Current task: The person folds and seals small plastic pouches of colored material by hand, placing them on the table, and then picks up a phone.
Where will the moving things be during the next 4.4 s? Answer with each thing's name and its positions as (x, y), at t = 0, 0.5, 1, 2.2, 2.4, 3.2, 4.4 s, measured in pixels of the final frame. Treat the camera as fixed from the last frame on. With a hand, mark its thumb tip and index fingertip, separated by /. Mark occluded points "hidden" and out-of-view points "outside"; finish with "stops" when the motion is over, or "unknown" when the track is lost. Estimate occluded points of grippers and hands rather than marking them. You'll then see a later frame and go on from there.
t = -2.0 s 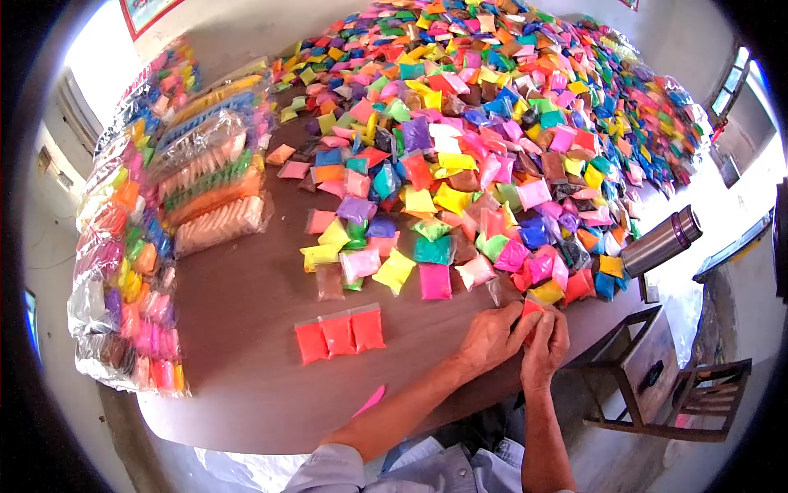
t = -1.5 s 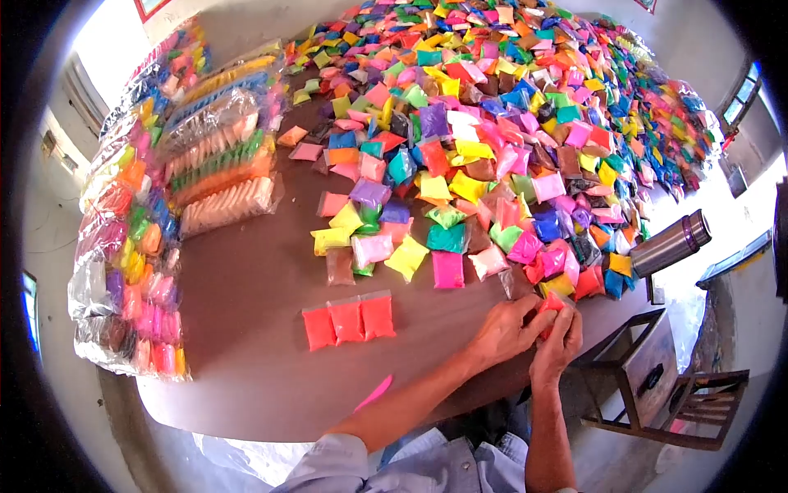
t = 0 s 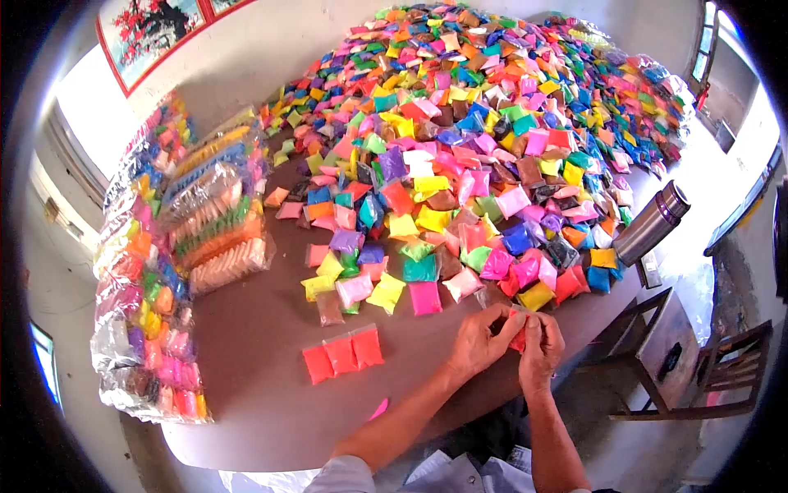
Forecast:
red clay pouch: (518, 333) (519, 331) (476, 359) (465, 377) (461, 377) (463, 382) (465, 371)
left hand: (519, 316)/(515, 317) (525, 327)/(516, 326) (472, 372)/(464, 363) (456, 372)/(459, 368) (452, 369)/(455, 368) (450, 369)/(456, 367) (458, 372)/(455, 368)
right hand: (534, 319)/(529, 317) (535, 321)/(529, 319) (486, 354)/(476, 355) (480, 371)/(477, 367) (480, 370)/(476, 364) (479, 371)/(476, 365) (484, 364)/(481, 360)

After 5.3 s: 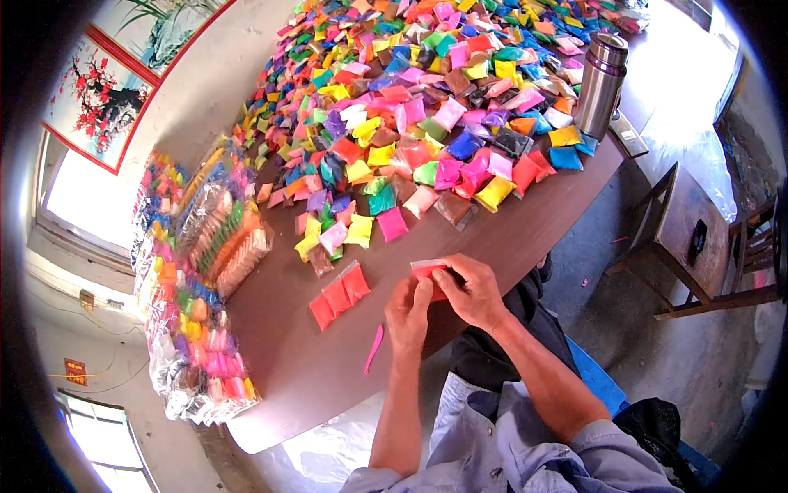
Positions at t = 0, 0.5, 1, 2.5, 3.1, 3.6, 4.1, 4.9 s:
red clay pouch: (432, 279) (429, 290) (317, 310) hidden hidden hidden (320, 311) (320, 311)
red clay pouch: (316, 159) (316, 159) (316, 159) (316, 159) (315, 157) (329, 138) (433, 261) (494, 258)
left hand: (425, 281)/(428, 280) (420, 282)/(425, 279) (302, 304)/(308, 301) (324, 236)/(321, 234) (321, 162)/(308, 156) (316, 143)/(317, 157) (435, 298)/(433, 270) (377, 335)/(374, 334)
right hand: (436, 273)/(434, 266) (436, 277)/(432, 271) (435, 273)/(435, 270) (434, 277)/(431, 271) (437, 279)/(434, 272) (437, 280)/(436, 272) (447, 267)/(446, 255) (510, 258)/(508, 248)

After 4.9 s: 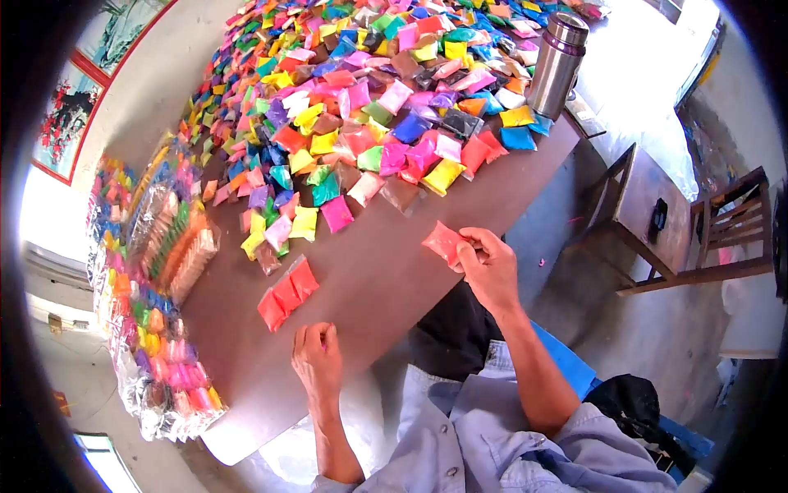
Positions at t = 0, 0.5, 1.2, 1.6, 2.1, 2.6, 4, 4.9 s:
red clay pouch: (446, 244) (444, 240) (444, 241) (442, 249) (445, 243) (447, 243) (478, 239) (474, 240)
pink plastic sculpting tool: (327, 344) (326, 344) (328, 344) (390, 298) (444, 252) (437, 246) (446, 224) (463, 236)
left hand: (331, 331)/(328, 331) (330, 346)/(324, 341) (324, 352)/(322, 353) (387, 310)/(383, 301) (437, 260)/(437, 254) (429, 251)/(428, 249) (440, 231)/(439, 228) (456, 242)/(453, 239)
right hand: (462, 243)/(459, 232) (462, 241)/(460, 234) (462, 241)/(461, 232) (462, 248)/(459, 243) (463, 247)/(459, 244) (464, 246)/(462, 243) (492, 246)/(492, 241) (488, 246)/(492, 243)

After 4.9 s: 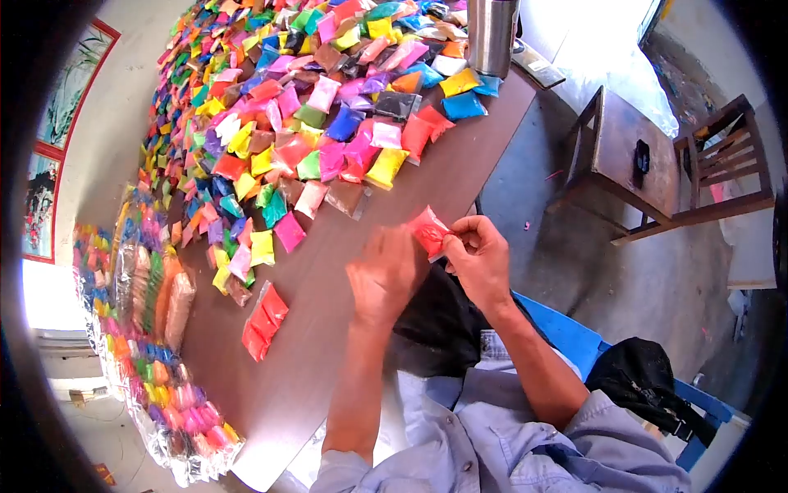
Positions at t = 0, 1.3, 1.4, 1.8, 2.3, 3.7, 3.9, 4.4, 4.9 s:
pink plastic sculpting tool: (416, 230) (420, 206) (441, 225) (433, 214) (422, 228) (389, 220) (401, 224) (396, 229) (402, 234)
left hand: (410, 238)/(406, 236) (411, 210)/(406, 209) (432, 229)/(429, 227) (427, 218)/(419, 218) (413, 236)/(408, 234) (384, 229)/(379, 227) (388, 231)/(384, 228) (390, 237)/(384, 234) (394, 243)/(390, 238)

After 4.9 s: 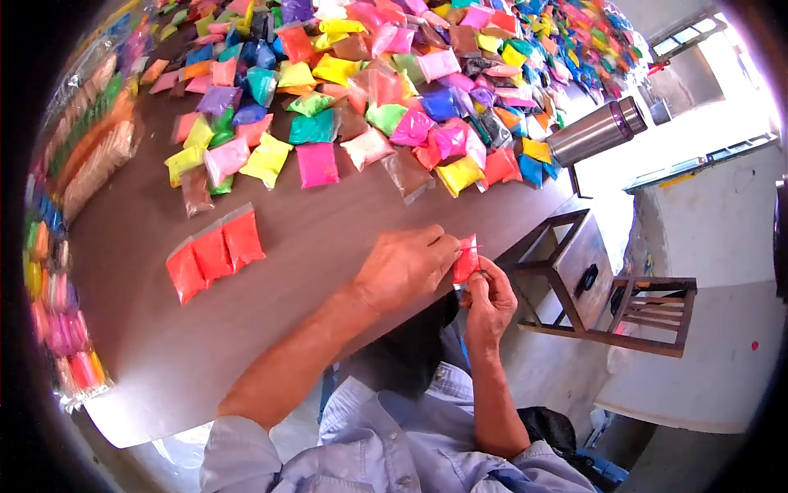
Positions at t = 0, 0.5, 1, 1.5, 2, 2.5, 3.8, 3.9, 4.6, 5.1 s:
red clay pouch: (465, 261) (463, 263) (459, 267) (459, 268) (461, 265) (463, 262) (475, 242) (471, 249) (455, 251) (458, 249)
pink plastic sculpting tool: (463, 249) (464, 248) (460, 247) (459, 250) (461, 237) (459, 249) (456, 222) (466, 242) (465, 253) (464, 252)
left hand: (447, 252)/(447, 246) (450, 255)/(449, 250) (448, 250)/(445, 246) (446, 250)/(443, 247) (443, 238)/(439, 238) (441, 249)/(437, 245) (439, 231)/(436, 225) (449, 245)/(447, 239) (449, 258)/(444, 256) (449, 257)/(445, 255)
right hand: (475, 273)/(476, 258) (472, 275)/(474, 259) (474, 280)/(472, 263) (477, 279)/(473, 263) (479, 276)/(480, 265) (478, 273)/(477, 273) (493, 256)/(498, 248) (488, 256)/(487, 249) (470, 263)/(468, 265) (475, 260)/(476, 256)

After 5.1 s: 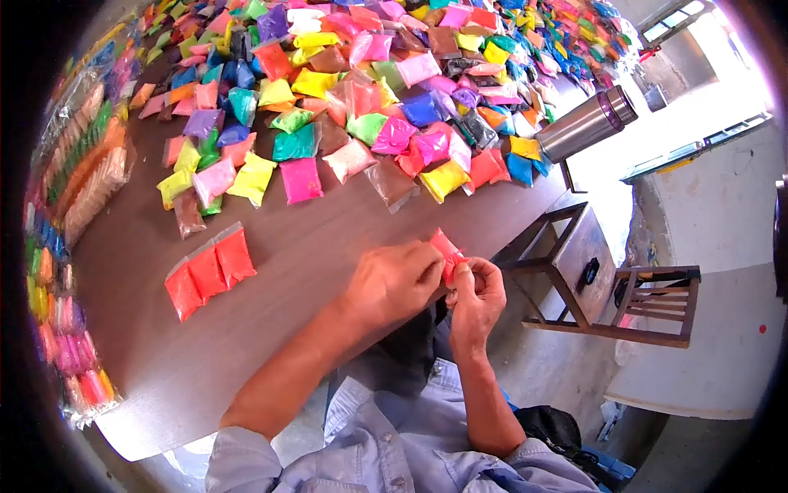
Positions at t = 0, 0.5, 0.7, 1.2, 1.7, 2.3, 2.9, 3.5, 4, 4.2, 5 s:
pink plastic sculpting tool: (449, 259) (445, 255) (444, 254) (439, 251) (439, 248) (439, 246) (441, 249) (421, 248) (403, 247) (406, 252) (411, 248)
left hand: (435, 264)/(430, 262) (432, 261)/(428, 257) (428, 258)/(423, 254) (427, 259)/(424, 256) (430, 261)/(427, 256) (427, 252)/(421, 251) (427, 256)/(424, 252) (433, 254)/(429, 250) (396, 260)/(387, 257) (397, 265)/(390, 262) (402, 254)/(391, 255)
right hand: (464, 265)/(465, 261) (459, 265)/(464, 259) (459, 265)/(464, 262) (461, 263)/(461, 258) (466, 260)/(465, 256) (467, 260)/(466, 256) (465, 260)/(465, 257) (462, 264)/(462, 259) (432, 292)/(436, 279) (457, 279)/(468, 264) (430, 271)/(448, 257)

